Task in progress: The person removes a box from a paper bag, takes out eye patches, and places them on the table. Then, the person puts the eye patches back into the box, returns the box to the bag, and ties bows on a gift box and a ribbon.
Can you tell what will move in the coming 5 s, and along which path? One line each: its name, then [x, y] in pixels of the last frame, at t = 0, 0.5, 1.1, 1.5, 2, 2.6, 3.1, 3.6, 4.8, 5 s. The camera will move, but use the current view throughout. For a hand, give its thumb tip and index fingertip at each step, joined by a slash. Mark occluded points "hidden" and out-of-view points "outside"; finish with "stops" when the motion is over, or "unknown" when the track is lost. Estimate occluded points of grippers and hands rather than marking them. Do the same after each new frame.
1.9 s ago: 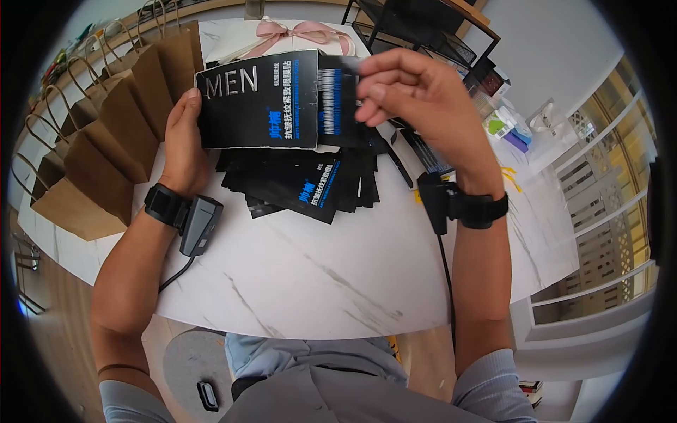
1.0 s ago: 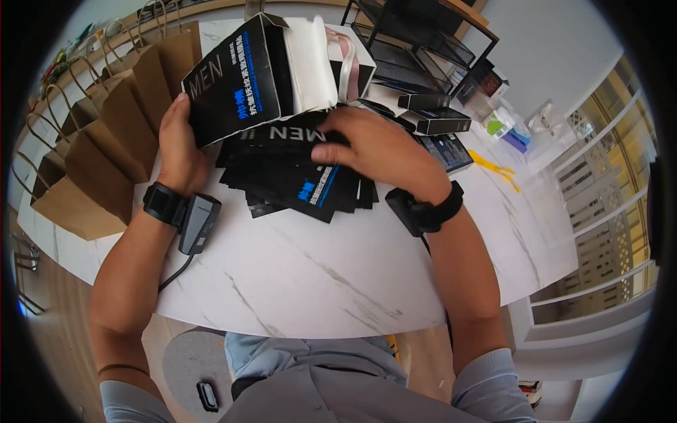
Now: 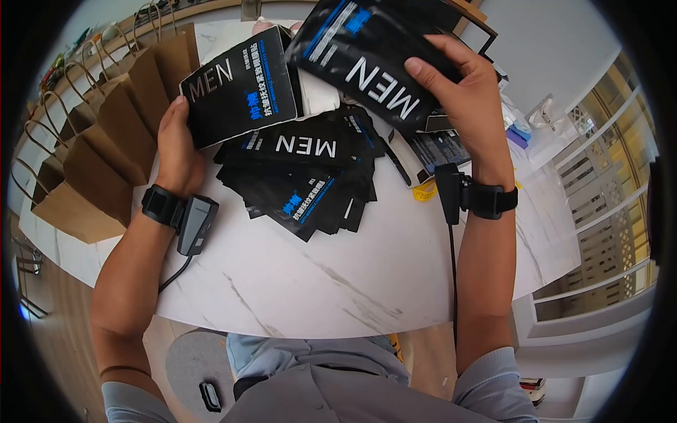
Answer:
black MEN eye patch box: [241, 89] [247, 92] [256, 104] [259, 106] [242, 90] [241, 90] [240, 90] [243, 92] [258, 107] [260, 107]
black eye patch sachet: [365, 63] [371, 70] [346, 109] [319, 105] hidden hidden hidden hidden hidden hidden
black eye patch sachet: [294, 148] [294, 148] [294, 148] [294, 148] [286, 148] [355, 119] [365, 46] [356, 93] [346, 113] [330, 110]
left hand: [182, 97]/[202, 89] [185, 96]/[203, 90] [192, 92]/[209, 89] [196, 91]/[215, 89] [182, 95]/[200, 89] [180, 97]/[199, 90] [180, 97]/[198, 90] [183, 97]/[202, 90] [192, 91]/[211, 91] [192, 91]/[211, 91]
right hand: [407, 65]/[408, 48] [407, 68]/[408, 49] [387, 84]/[395, 85] [338, 109]/[324, 96] [317, 152]/[332, 126] [377, 107]/[377, 83] [421, 54]/[419, 37] [403, 83]/[394, 61] [385, 107]/[369, 83] [364, 98]/[355, 79]

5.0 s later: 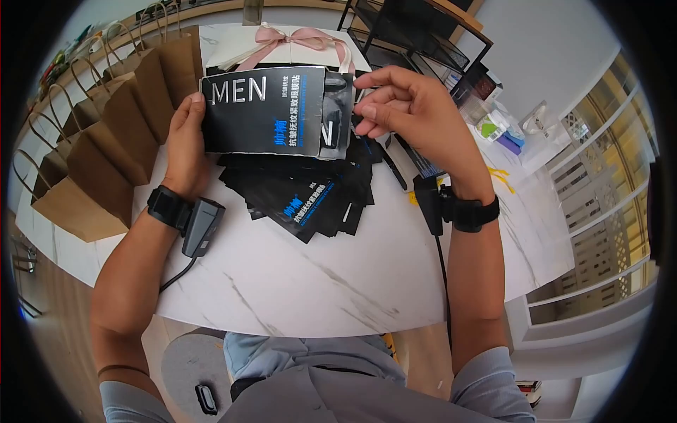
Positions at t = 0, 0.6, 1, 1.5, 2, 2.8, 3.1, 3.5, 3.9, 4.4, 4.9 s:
black MEN eye patch box: [263, 111] [257, 102] [259, 99] [252, 101] [245, 99] [253, 110] [260, 112] [262, 119] [263, 116] [266, 112] [241, 97]
black eye patch sachet: [298, 165] [298, 165] [300, 157] [374, 77] [376, 60] [368, 118] [379, 125] [375, 129] [365, 122] [345, 110] hidden
right hand: [366, 106]/[358, 87] [356, 106]/[360, 97] [318, 162]/[321, 122] [398, 86]/[413, 77] [411, 65]/[413, 52] [387, 108]/[384, 89] [393, 111]/[388, 91] [388, 116]/[382, 99] [394, 98]/[392, 91] [365, 98]/[363, 82] [382, 89]/[372, 80]

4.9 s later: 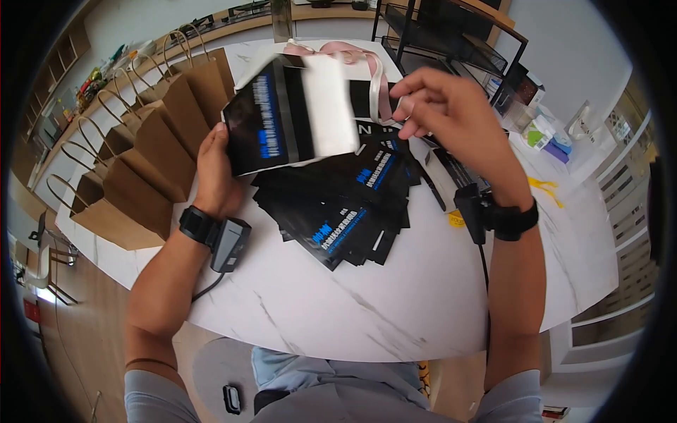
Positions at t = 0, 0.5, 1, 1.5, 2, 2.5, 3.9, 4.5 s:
black MEN eye patch box: [271, 118] [277, 121] [277, 119] [279, 121] [280, 121] [288, 134] [290, 135] [296, 134]
black eye patch sachet: [354, 171] [362, 176] [394, 166] [412, 80] [405, 98] [396, 153] hidden hidden
black eye patch sachet: hidden hidden hidden [380, 186] [380, 186] [380, 186] [383, 188] [431, 119]
right hand: [406, 106]/[397, 95] [385, 180]/[374, 123] [407, 149]/[402, 130] [448, 73]/[447, 56] [439, 91]/[435, 75] [412, 138]/[403, 110] [388, 193]/[396, 149] [465, 110]/[467, 104]

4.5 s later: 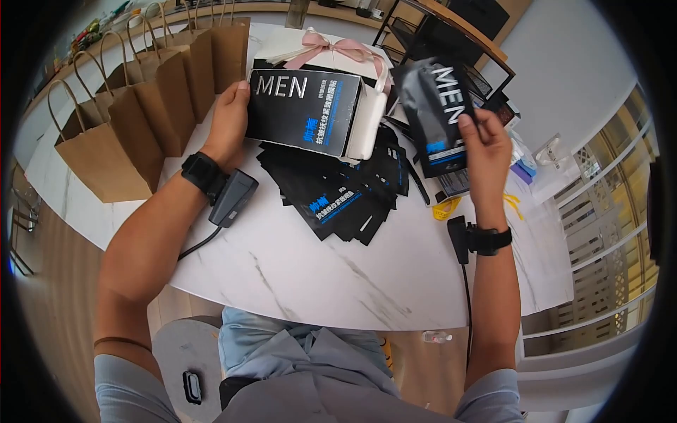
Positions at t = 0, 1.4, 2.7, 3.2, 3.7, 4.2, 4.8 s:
black MEN eye patch box: [304, 111] [309, 117] [298, 96] [294, 96] [291, 92] [296, 95] [298, 97]
black eye patch sachet: [436, 116] [386, 138] hidden hidden hidden hidden hidden
black eye patch sachet: hidden hidden hidden [399, 119] [407, 102] [422, 86] [412, 114]
right hand: [460, 116]/[461, 113] [410, 108]/[414, 98] [310, 158]/[310, 123] [410, 103]/[410, 98] [441, 95]/[441, 91] [455, 87]/[456, 80] [439, 104]/[439, 98]

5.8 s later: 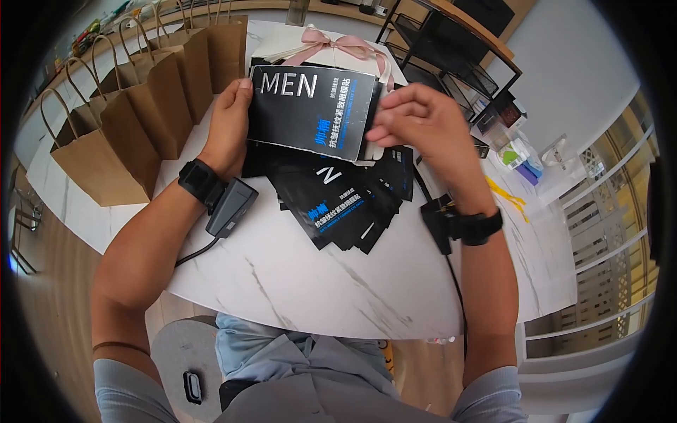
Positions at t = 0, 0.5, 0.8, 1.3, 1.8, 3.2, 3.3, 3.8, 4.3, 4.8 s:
black MEN eye patch box: [311, 111] [281, 75] [289, 86] [288, 85] [286, 89] [304, 105] [300, 99] stops
black eye patch sachet: [284, 162] [284, 162] [288, 153] [445, 66] [416, 104] hidden hidden hidden hidden hidden
left hand: [247, 80]/[265, 87] [224, 75]/[245, 75] [228, 79]/[246, 79] [228, 80]/[245, 81] [230, 78]/[249, 78] [241, 81]/[259, 85] [242, 82]/[262, 86] [254, 86]/[275, 93] stops
right hand: [386, 112]/[384, 106] [357, 115]/[356, 108] [311, 161]/[309, 121] [461, 73]/[460, 68] [438, 106]/[436, 98] [397, 96]/[388, 89] [391, 111]/[404, 73] [325, 168]/[369, 37] [318, 161]/[348, 53] [321, 151]/[339, 50]

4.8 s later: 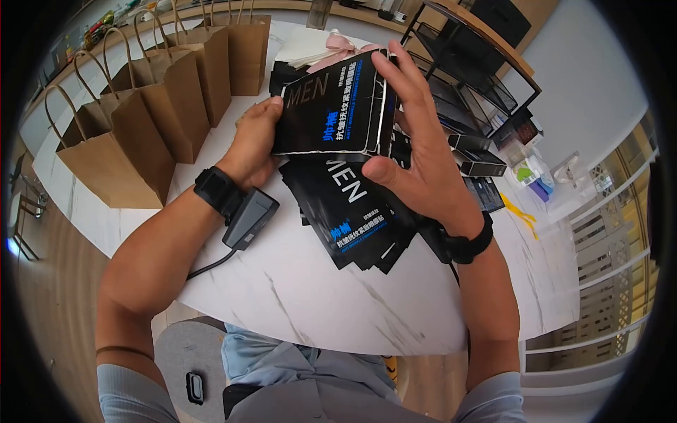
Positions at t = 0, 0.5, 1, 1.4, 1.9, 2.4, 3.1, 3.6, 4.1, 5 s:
black MEN eye patch box: [332, 108] [321, 90] [307, 75] [316, 80] outside outside [236, 21] stops
black MEN eye patch box: [470, 142] [470, 142] [470, 142] [470, 142] [470, 142] [470, 142] [470, 142] [470, 142] [470, 142] [495, 109]
left hand: [279, 97]/[300, 102] [276, 89]/[292, 84] [287, 88]/[279, 75] [294, 94]/[284, 76] [289, 98]/[281, 88] [286, 113]/[280, 98] [287, 112]/[282, 97] [290, 106]/[302, 99] [300, 107]/[317, 108] [301, 104]/[315, 104]
right hand: [357, 176]/[378, 67] [358, 80]/[376, 30] [342, 39]/[366, 9] [354, 48]/[377, 21] outside outside [229, 24]/[224, 3] [316, 2]/outside [480, 127]/[480, 116] [511, 111]/[504, 105]

